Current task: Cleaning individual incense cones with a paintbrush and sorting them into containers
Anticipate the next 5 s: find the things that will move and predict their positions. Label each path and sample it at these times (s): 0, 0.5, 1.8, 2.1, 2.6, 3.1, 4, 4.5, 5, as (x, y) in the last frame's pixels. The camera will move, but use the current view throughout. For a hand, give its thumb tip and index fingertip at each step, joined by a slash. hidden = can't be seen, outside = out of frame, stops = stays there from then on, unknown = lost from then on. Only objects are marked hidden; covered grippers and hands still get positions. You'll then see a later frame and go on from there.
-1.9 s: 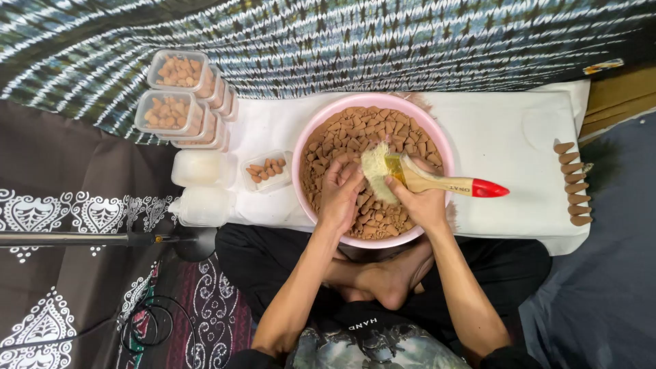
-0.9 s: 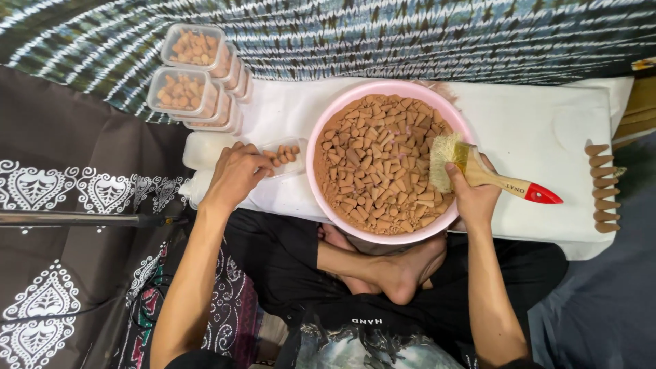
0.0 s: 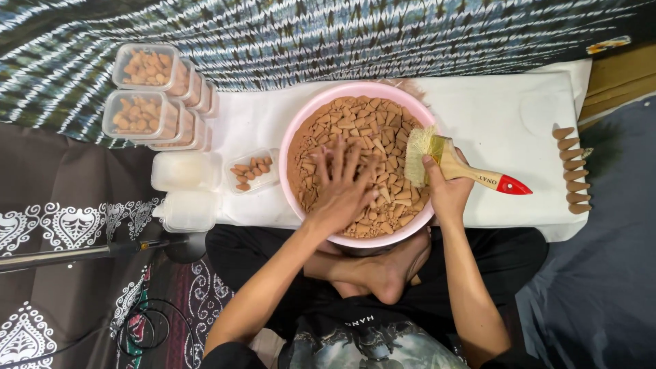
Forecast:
left hand: (378, 193)/(378, 157) (384, 197)/(379, 156) (349, 165)/(359, 160) (354, 153)/(355, 153) (356, 168)/(357, 165) (358, 139)/(362, 111) (383, 153)/(377, 153) (350, 136)/(359, 128) (378, 145)/(381, 135)

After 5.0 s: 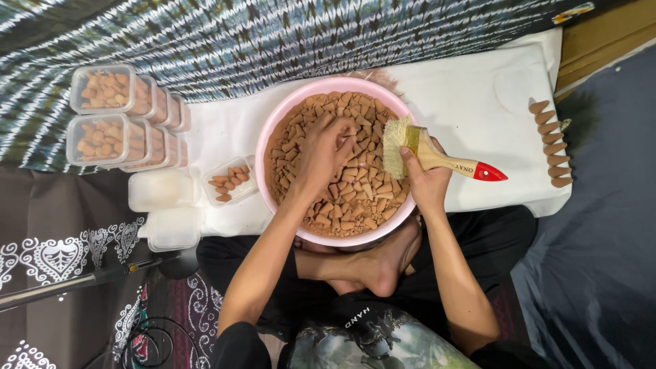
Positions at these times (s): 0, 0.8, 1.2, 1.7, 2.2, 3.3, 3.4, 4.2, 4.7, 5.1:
wooden paintbrush with red tip: (435, 158) (390, 162) (388, 160) (409, 147) (386, 161) (401, 156) (393, 164) (397, 161) (395, 165) (389, 169)
brown incense cone: (346, 138) (327, 148) (325, 150) (346, 159) (322, 149) (342, 163) (331, 154) (338, 161) (335, 155) (327, 151)
left hand: (353, 141)/(354, 131) (330, 154)/(325, 142) (329, 158)/(323, 146) (352, 165)/(346, 151) (325, 156)/(319, 140) (344, 172)/(339, 151) (333, 159)/(329, 139) (339, 168)/(333, 146) (335, 159)/(331, 140) (327, 156)/(326, 138)
right hand: (403, 148)/(408, 142) (355, 159)/(360, 152) (355, 163)/(359, 159) (368, 146)/(376, 146) (350, 164)/(356, 161) (366, 152)/(370, 145) (357, 163)/(359, 157) (358, 159)/(362, 155) (358, 164)/(363, 160) (353, 171)/(359, 164)

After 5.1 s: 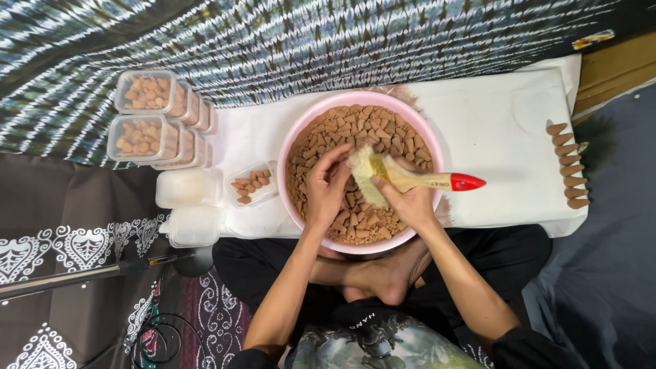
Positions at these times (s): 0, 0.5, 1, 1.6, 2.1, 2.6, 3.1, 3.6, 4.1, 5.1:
wooden paintbrush with red tip: (408, 179) (410, 171) (421, 168) (426, 165) (419, 169) (410, 174) (415, 173) (403, 169) (402, 167) (415, 163)
brown incense cone: (348, 159) (351, 162) (363, 170) (368, 173) (362, 173) (350, 165) (354, 162) (346, 162) (336, 152) (356, 166)
left hand: (349, 164)/(349, 146) (354, 169)/(350, 150) (366, 179)/(361, 158) (375, 181)/(368, 163) (365, 179)/(360, 159) (352, 171)/(348, 153) (356, 169)/(353, 152) (347, 170)/(344, 145) (338, 154)/(333, 141) (360, 174)/(352, 157)
right hand: (372, 179)/(378, 173) (376, 171)/(381, 162) (386, 164)/(389, 160) (388, 163)/(393, 158) (381, 167)/(384, 160) (379, 177)/(381, 167) (380, 176)/(385, 174) (375, 171)/(376, 164) (365, 169)/(367, 159) (380, 158)/(384, 156)

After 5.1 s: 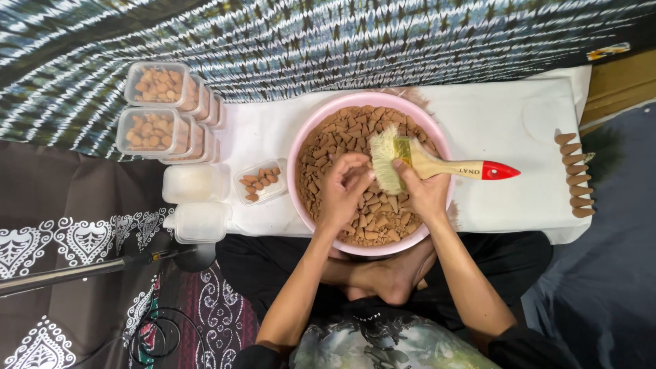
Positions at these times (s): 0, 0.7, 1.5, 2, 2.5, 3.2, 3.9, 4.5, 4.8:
wooden paintbrush with red tip: (430, 166) (419, 176) (424, 176) (433, 172) (432, 173) (427, 173) (432, 172) (447, 170) (437, 179)
left hand: (374, 175)/(367, 158) (364, 169)/(357, 150) (367, 169)/(363, 155) (365, 170)/(363, 154) (372, 174)/(369, 158) (365, 164)/(359, 143) (375, 174)/(372, 156) stops
right hand: (396, 160)/(399, 158) (386, 175)/(390, 164) (394, 177)/(398, 167) (398, 173)/(403, 171) (394, 173)/(398, 167) (390, 174)/(394, 165) (393, 167)/(398, 162) (410, 162)/(416, 162) (394, 174)/(402, 175)

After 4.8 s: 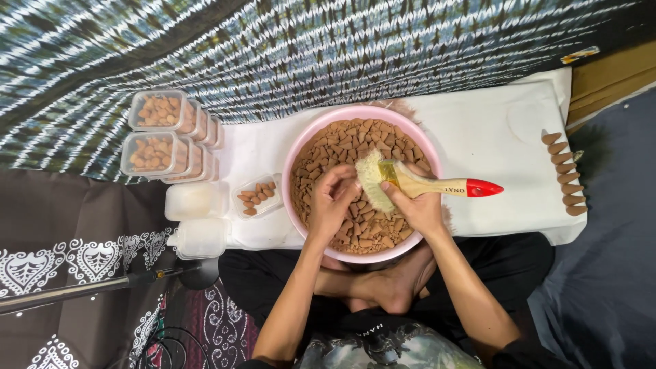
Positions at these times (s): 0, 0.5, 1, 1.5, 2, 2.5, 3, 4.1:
wooden paintbrush with red tip: (417, 186) (424, 177) (417, 170) (409, 174) (408, 174) (410, 182) (409, 187) (449, 178)
brown incense cone: (357, 178) (364, 181) (356, 179) (359, 184) (355, 182) (340, 169) (336, 175) (264, 189)
left hand: (359, 183)/(355, 167) (364, 186)/(363, 173) (359, 189)/(350, 167) (358, 194)/(355, 163) (351, 185)/(352, 173) (340, 174)/(336, 161) (336, 177)/(332, 171) (267, 192)/(267, 191)
right hand: (376, 183)/(384, 183) (388, 172)/(393, 172) (392, 174)/(393, 165) (391, 182)/(386, 169) (382, 176)/(384, 174) (381, 187)/(386, 182) (372, 197)/(376, 190) (416, 171)/(423, 165)

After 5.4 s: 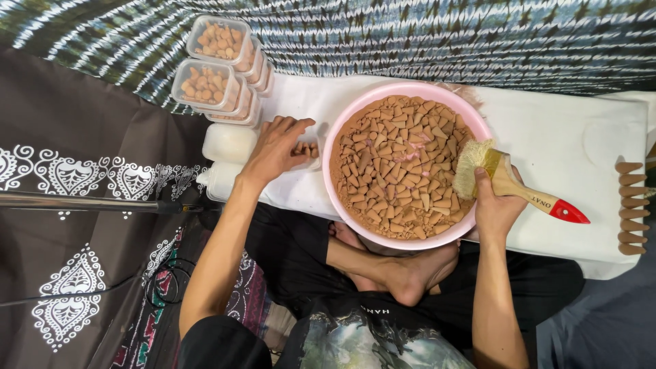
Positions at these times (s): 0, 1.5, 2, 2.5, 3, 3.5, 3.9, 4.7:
left hand: (304, 161)/(312, 127) (304, 160)/(305, 139) (309, 161)/(318, 127) (364, 147)/(374, 131) (405, 170)/(403, 126) (448, 209)/(450, 170) (422, 180)/(413, 142) (423, 192)/(414, 151)

